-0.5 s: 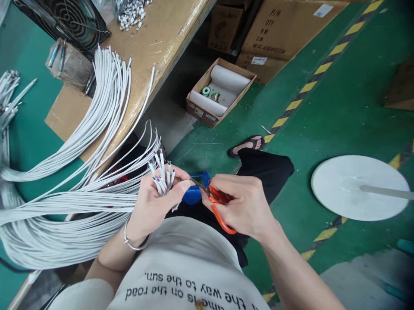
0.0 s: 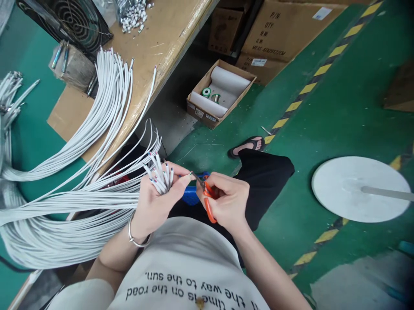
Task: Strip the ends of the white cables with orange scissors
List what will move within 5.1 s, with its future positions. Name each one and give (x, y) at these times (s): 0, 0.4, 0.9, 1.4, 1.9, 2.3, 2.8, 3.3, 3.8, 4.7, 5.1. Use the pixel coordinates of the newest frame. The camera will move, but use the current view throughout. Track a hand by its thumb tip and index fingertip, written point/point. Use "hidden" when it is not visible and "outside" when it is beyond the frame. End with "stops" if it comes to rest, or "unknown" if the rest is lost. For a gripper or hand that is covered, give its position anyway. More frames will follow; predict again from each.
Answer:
orange-handled scissors: (208, 190) (278, 166) (260, 172) (259, 181) (224, 187) (249, 171) (254, 170) (267, 172) (230, 185) (238, 179) (222, 202)
bundle of white cables: (160, 178) (163, 176) (162, 173) (169, 173) (175, 179) (176, 182) (172, 174) (171, 171) (177, 180) (171, 178) (172, 178)
left hand: (185, 180)/(186, 185) (187, 176)/(193, 180) (180, 173)/(187, 166) (187, 174)/(190, 179) (197, 183)/(193, 190) (200, 186)/(197, 195) (191, 179)/(195, 179) (183, 175)/(191, 175) (199, 190)/(188, 189) (193, 182)/(197, 188) (195, 182)/(196, 187)
right hand: (217, 170)/(237, 192) (254, 153)/(263, 181) (237, 165)/(238, 176) (232, 174)/(240, 188) (196, 188)/(198, 180) (212, 168)/(222, 188) (224, 164)/(234, 186) (236, 165)/(246, 190) (203, 186)/(207, 182) (212, 175)/(227, 194) (207, 197)/(233, 213)

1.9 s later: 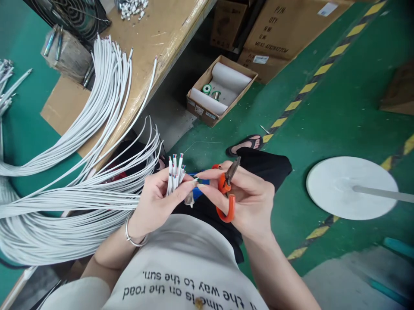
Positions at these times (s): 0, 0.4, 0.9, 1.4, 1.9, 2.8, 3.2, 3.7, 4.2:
orange-handled scissors: (225, 184) (252, 168) (256, 168) (269, 169) (231, 183) (240, 176) (222, 200) (219, 200) (218, 200)
bundle of white cables: (175, 176) (175, 179) (172, 171) (171, 167) (177, 177) (170, 175) stops
left hand: (197, 180)/(193, 187) (200, 184)/(197, 192) (191, 176)/(195, 176) (183, 172)/(191, 172) (199, 187)/(188, 186) (193, 179)/(197, 185) (196, 179)/(195, 185) (197, 181)/(194, 187) (198, 182)/(193, 187)
right hand: (196, 185)/(198, 177) (213, 165)/(222, 185) (226, 161)/(235, 184) (237, 163)/(246, 188) (203, 183)/(207, 179) (212, 172)/(227, 192) (206, 194)/(232, 210) (210, 193)/(234, 212) (213, 193)/(236, 212)

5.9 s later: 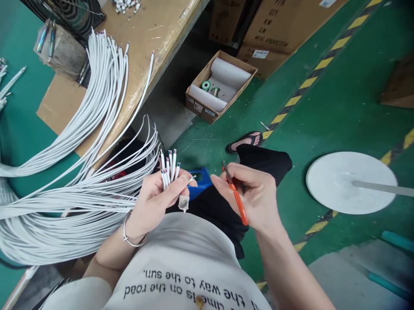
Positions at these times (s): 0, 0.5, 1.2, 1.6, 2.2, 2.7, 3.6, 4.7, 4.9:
orange-handled scissors: (233, 189) (215, 195) (216, 197) (216, 197) (215, 196) (215, 196) (264, 189) (249, 165) (225, 177)
bundle of white cables: (169, 172) (168, 173) (168, 174) (168, 174) (165, 172) (166, 172) (160, 168) (172, 178) (173, 179)
left hand: (189, 175)/(192, 185) (188, 176)/(194, 185) (188, 179)/(192, 187) (188, 179)/(193, 187) (185, 175)/(189, 185) (186, 176)/(188, 185) (178, 165)/(185, 157) (195, 180)/(192, 187) (198, 182)/(192, 189)
right hand: (206, 179)/(236, 196) (202, 189)/(224, 201) (208, 194)/(233, 200) (208, 190)/(236, 201) (208, 191)/(233, 204) (209, 191)/(234, 205) (240, 172)/(269, 199) (217, 157)/(219, 178) (195, 178)/(199, 182)

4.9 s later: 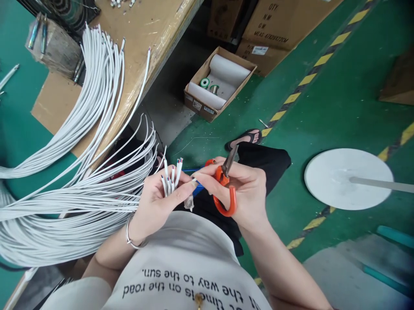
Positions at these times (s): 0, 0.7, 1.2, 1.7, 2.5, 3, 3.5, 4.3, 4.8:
orange-handled scissors: (223, 177) (229, 196) (221, 197) (222, 196) (219, 195) (209, 194) (243, 175) (214, 194) (210, 194)
bundle of white cables: (171, 179) (168, 178) (168, 182) (168, 182) (166, 176) (161, 177) stops
left hand: (197, 181)/(190, 188) (195, 177)/(196, 186) (197, 180)/(196, 188) (197, 179)/(198, 188) (193, 175)/(193, 184) (191, 173)/(192, 179) (187, 176)/(191, 184) (191, 177)/(189, 175) (191, 178)/(190, 176)
right hand: (193, 177)/(197, 181) (196, 191)/(233, 202) (202, 194)/(241, 202) (205, 190)/(243, 201) (210, 191)/(240, 204) (201, 184)/(220, 205) (220, 166)/(234, 191) (208, 188)/(233, 203) (205, 186)/(226, 209)

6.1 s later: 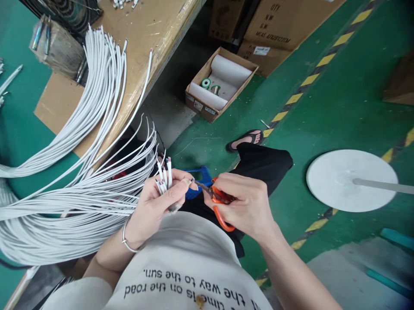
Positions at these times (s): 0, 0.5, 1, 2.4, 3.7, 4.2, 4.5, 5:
orange-handled scissors: (215, 195) (218, 194) (216, 199) (227, 195) (231, 193) (216, 195) (215, 195) (251, 185)
bundle of white cables: (164, 179) (166, 179) (167, 176) (172, 181) (172, 183) (168, 174) stops
left hand: (190, 179)/(194, 187) (192, 182)/(194, 191) (190, 190)/(194, 202) (195, 183)/(198, 186) (198, 181)/(194, 182) (189, 174)/(193, 180) (187, 174)/(193, 179) (186, 174)/(196, 167)
right hand: (211, 189)/(233, 207) (215, 187)/(235, 206) (215, 184)/(229, 207) (205, 185)/(229, 200) (214, 183)/(245, 203) (209, 192)/(234, 202) (211, 191)/(237, 202) (227, 172)/(252, 197)

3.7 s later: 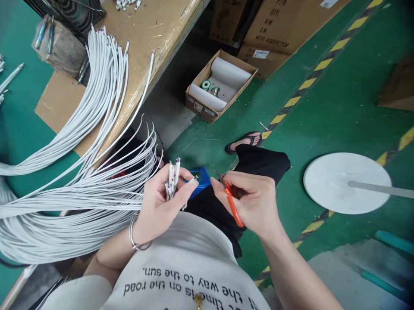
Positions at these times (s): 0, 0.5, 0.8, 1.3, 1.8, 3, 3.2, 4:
orange-handled scissors: (229, 193) (215, 195) (214, 194) (249, 185) (221, 172) (255, 158) (228, 175) (223, 187)
bundle of white cables: (172, 183) (168, 173) (168, 173) (171, 173) (178, 177) (172, 181) (173, 181) (161, 173)
left hand: (198, 180)/(194, 182) (188, 173)/(192, 180) (187, 174)/(192, 179) (185, 173)/(196, 167) (188, 179)/(193, 193) (190, 180)/(193, 189) (192, 179)/(193, 189) (183, 172)/(190, 185)
right hand: (213, 183)/(243, 203) (208, 192)/(232, 202) (210, 191)/(235, 202) (225, 172)/(250, 197) (193, 172)/(195, 168) (220, 151)/(229, 178) (199, 172)/(205, 185) (194, 183)/(221, 198)

